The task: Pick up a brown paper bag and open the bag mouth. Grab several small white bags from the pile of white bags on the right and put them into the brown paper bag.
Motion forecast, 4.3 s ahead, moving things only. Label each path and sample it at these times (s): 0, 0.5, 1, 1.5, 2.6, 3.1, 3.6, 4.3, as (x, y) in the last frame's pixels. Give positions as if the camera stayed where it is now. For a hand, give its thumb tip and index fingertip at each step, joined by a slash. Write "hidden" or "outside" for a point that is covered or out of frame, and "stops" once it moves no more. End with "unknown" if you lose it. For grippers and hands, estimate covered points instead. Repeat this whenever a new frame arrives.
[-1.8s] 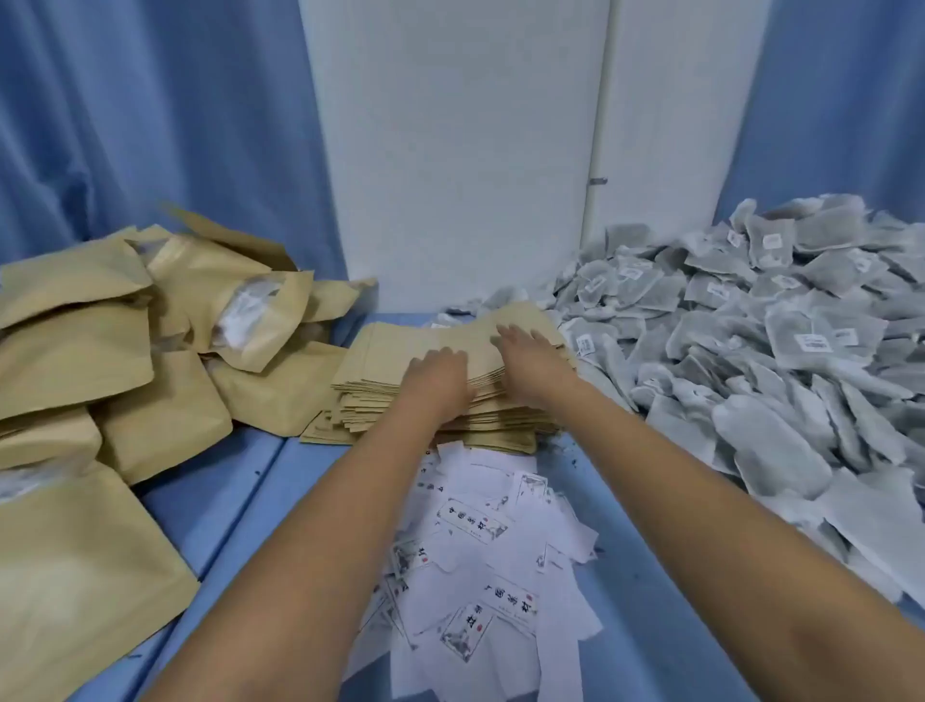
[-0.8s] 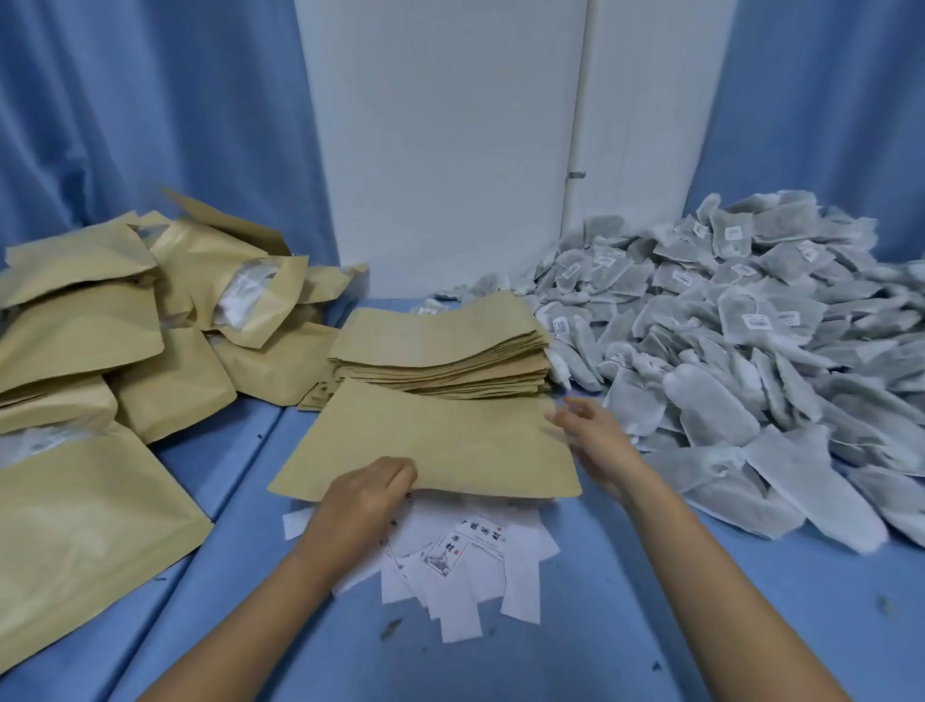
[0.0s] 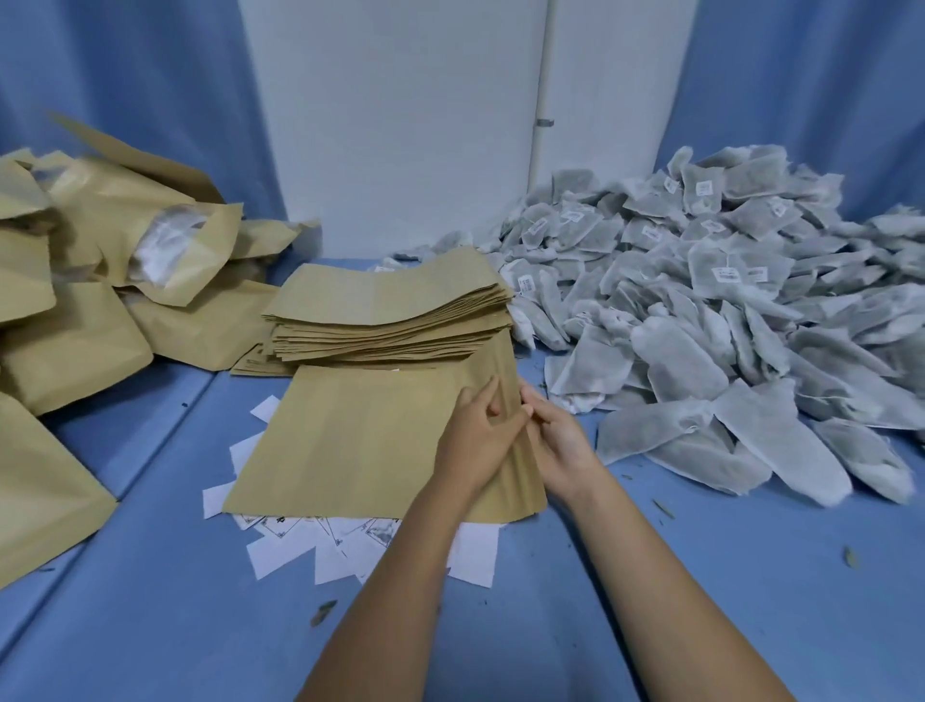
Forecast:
brown paper bag with window: (383, 440) (381, 439) (378, 441) (392, 426) (346, 403) (416, 399) (421, 383) (411, 388)
bunch of small white bags: hidden hidden hidden hidden hidden hidden (632, 331) (583, 323)
left hand: (527, 401)/(492, 367) (515, 405)/(496, 371) (500, 413)/(500, 415) (512, 394)/(517, 402) (504, 328)/(491, 349) (498, 317)/(489, 333) (512, 312)/(502, 333) (508, 321)/(499, 344)
right hand: (516, 392)/(492, 375) (515, 393)/(488, 370) (517, 418)/(500, 401) (522, 401)/(513, 391) (497, 382)/(510, 407) (473, 377)/(463, 383) (635, 317)/(628, 293) (578, 318)/(588, 304)

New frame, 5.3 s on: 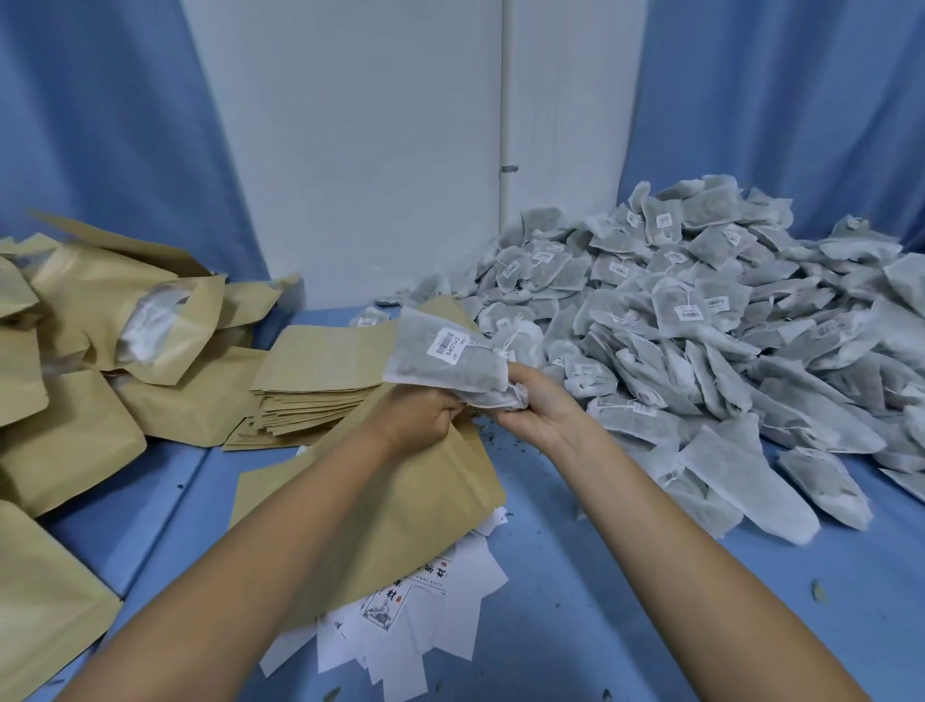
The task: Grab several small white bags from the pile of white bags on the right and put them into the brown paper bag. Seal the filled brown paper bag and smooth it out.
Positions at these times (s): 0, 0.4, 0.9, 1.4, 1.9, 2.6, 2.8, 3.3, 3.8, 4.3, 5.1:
brown paper bag with window: (369, 507) (377, 517) (384, 495) (392, 471) (409, 486) (404, 463) (399, 469) (347, 441) (308, 463) (334, 468) (338, 461)
bunch of small white bags: (457, 362) (477, 377) hidden hidden hidden hidden hidden hidden hidden hidden hidden
bunch of small white bags: hidden hidden hidden hidden (621, 471) (562, 347) (500, 362) hidden hidden hidden hidden
left hand: (451, 398)/(459, 408) (432, 370)/(440, 386) unknown
right hand: (481, 376)/(465, 361) (478, 416)/(465, 401) (459, 395)/(455, 399) (462, 428)/(432, 409) (597, 508)/(580, 471) (568, 332)/(556, 327) (499, 359)/(480, 360) (392, 425)/(396, 433) (431, 513)/(424, 501) (440, 411)/(397, 418) (434, 362)/(410, 368)

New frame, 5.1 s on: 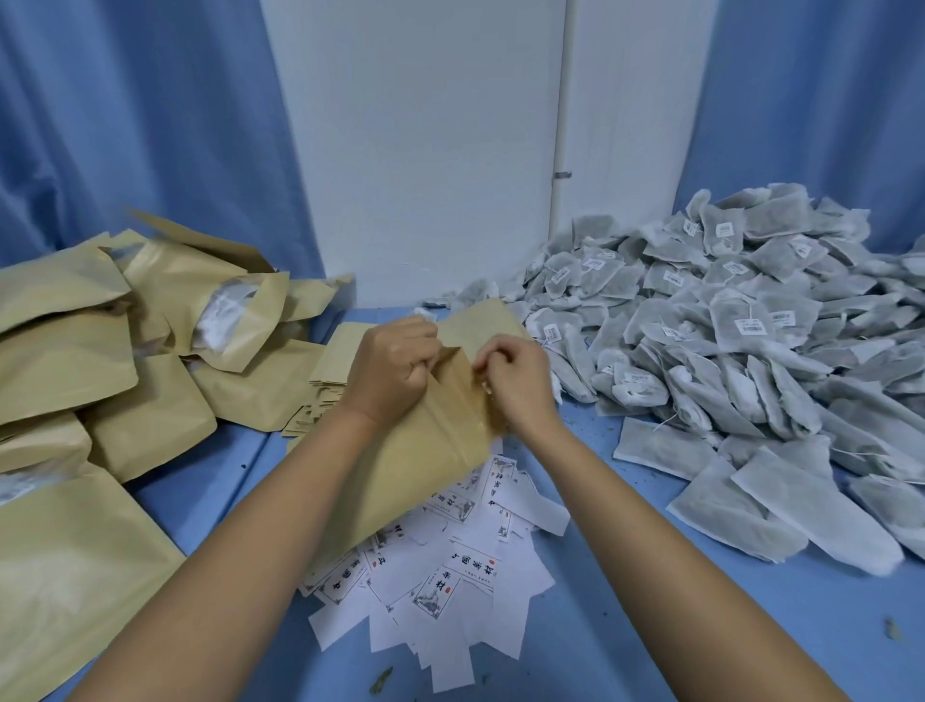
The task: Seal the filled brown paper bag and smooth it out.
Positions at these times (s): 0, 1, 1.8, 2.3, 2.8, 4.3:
brown paper bag with window: (397, 452) (464, 386) (445, 404) (449, 395) (454, 395) (435, 393)
left hand: (413, 352)/(418, 371) (449, 437)/(454, 434) (442, 463)/(436, 451) (447, 455)/(443, 441) (456, 447)/(456, 440) (428, 448)/(417, 435)
right hand: (490, 363)/(467, 367) (525, 388)/(517, 380) (515, 439)/(522, 442) (488, 453)/(492, 447) (457, 469)/(461, 467) (514, 398)/(520, 398)

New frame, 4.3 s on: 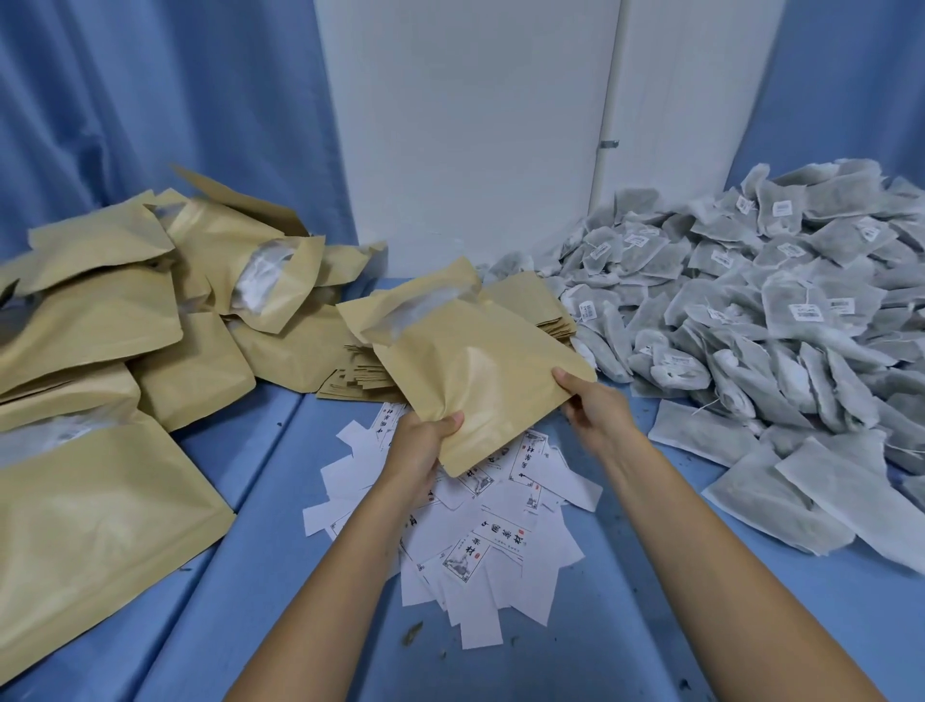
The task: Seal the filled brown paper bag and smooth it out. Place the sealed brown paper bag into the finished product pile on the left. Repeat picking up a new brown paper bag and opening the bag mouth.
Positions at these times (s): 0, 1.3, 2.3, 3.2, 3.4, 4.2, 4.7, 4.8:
brown paper bag with window: (465, 365) (81, 267) (81, 267) (81, 267) (81, 267) (81, 267) hidden hidden
brown paper bag with window: (517, 298) (517, 298) (467, 359) (431, 469) (431, 471) (431, 455) (454, 435) (458, 437)
left hand: (462, 417)/(451, 403) (73, 316)/(87, 326) (458, 403)/(471, 390) (547, 403)/(531, 415) (545, 398)/(533, 413) (540, 409)/(537, 411) (573, 380)/(579, 385) (570, 381)/(574, 382)
right hand: (550, 373)/(556, 372) (124, 329)/(128, 325) (487, 395)/(506, 404) (549, 414)/(530, 419) (549, 412)/(528, 421) (549, 417)/(541, 424) (575, 395)/(572, 412) (575, 395)/(568, 400)

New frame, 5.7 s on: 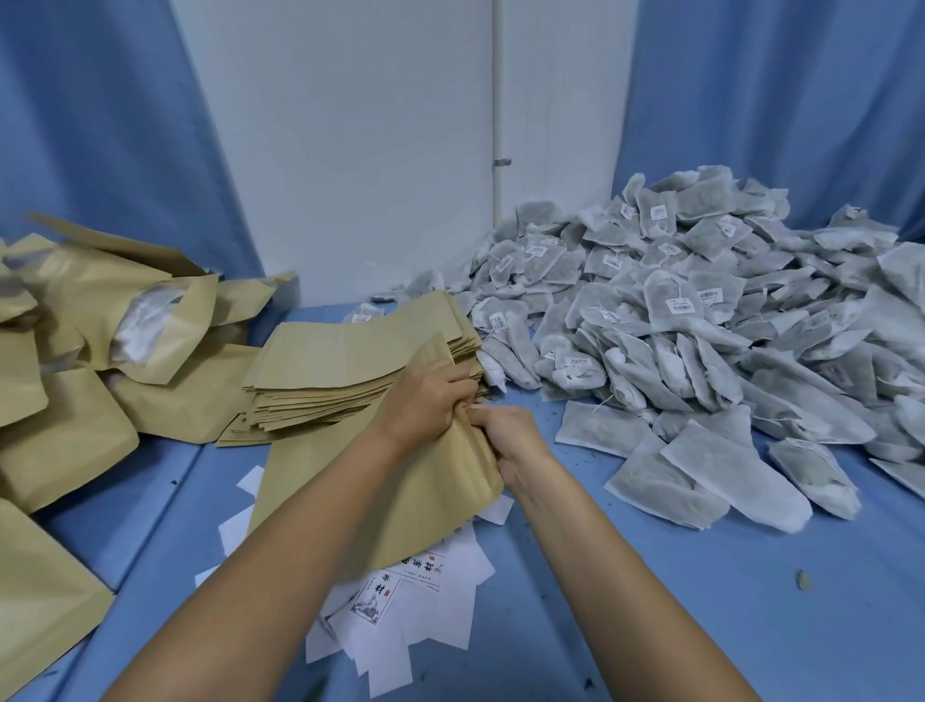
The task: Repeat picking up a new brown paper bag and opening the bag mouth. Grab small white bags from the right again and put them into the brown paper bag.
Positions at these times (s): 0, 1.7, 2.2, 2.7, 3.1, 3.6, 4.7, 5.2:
brown paper bag with window: (379, 475) (372, 488) (367, 447) (417, 429) (438, 423) (416, 446) (407, 451) (417, 437)
bunch of small white bags: hidden hidden hidden hidden (643, 368) (554, 393) hidden hidden
left hand: (453, 391)/(453, 406) (463, 363)/(463, 393) (502, 428)/(490, 429) (501, 338)/(466, 362) (529, 357)/(487, 375) (499, 357)/(462, 378) (481, 332)/(463, 368) (492, 330)/(462, 360)

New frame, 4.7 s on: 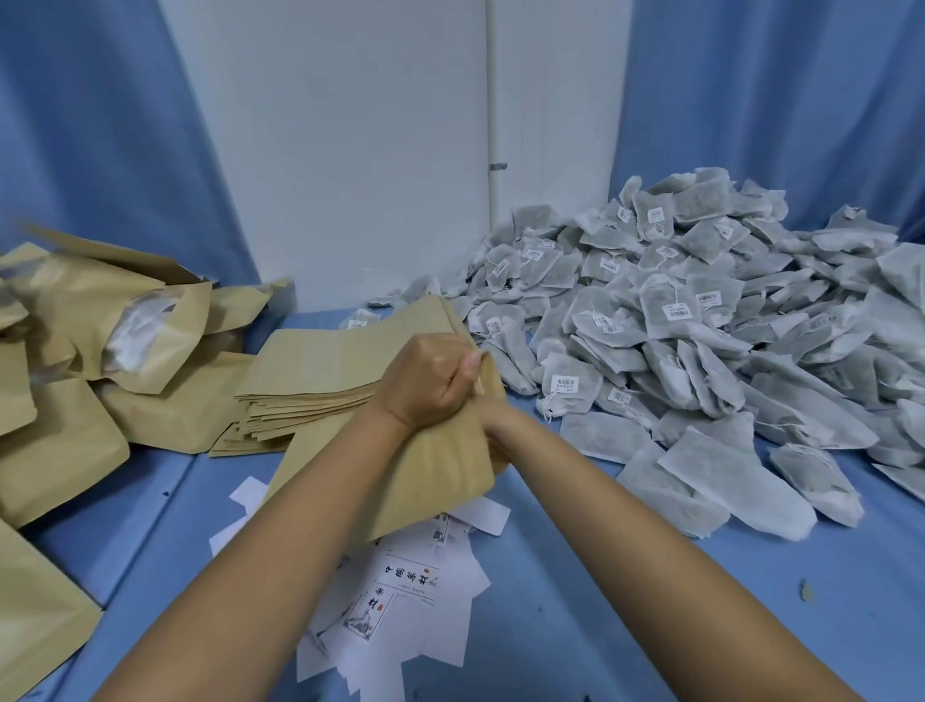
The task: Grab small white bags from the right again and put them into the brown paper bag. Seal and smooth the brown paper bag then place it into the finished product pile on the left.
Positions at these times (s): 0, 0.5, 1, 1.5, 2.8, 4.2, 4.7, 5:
brown paper bag with window: (397, 463) (409, 448) (400, 413) (353, 432) (279, 457) (274, 474) (369, 326) (390, 390)
bunch of small white bags: (600, 431) (591, 419) (563, 360) (566, 348) hidden hidden hidden hidden
left hand: (473, 341)/(455, 377) (485, 338)/(454, 368) (500, 323)/(456, 349) (444, 346)/(406, 371) (333, 350)/(316, 381) (386, 371)/(380, 391) (364, 408)/(309, 393) (372, 451)/(368, 441)
right hand: (434, 400)/(414, 402) (580, 435)/(589, 412) (548, 386)/(565, 335) (551, 348)/(564, 347) (355, 526)/(367, 521) (383, 353)/(350, 385) (441, 348)/(426, 341) (454, 409)/(456, 419)

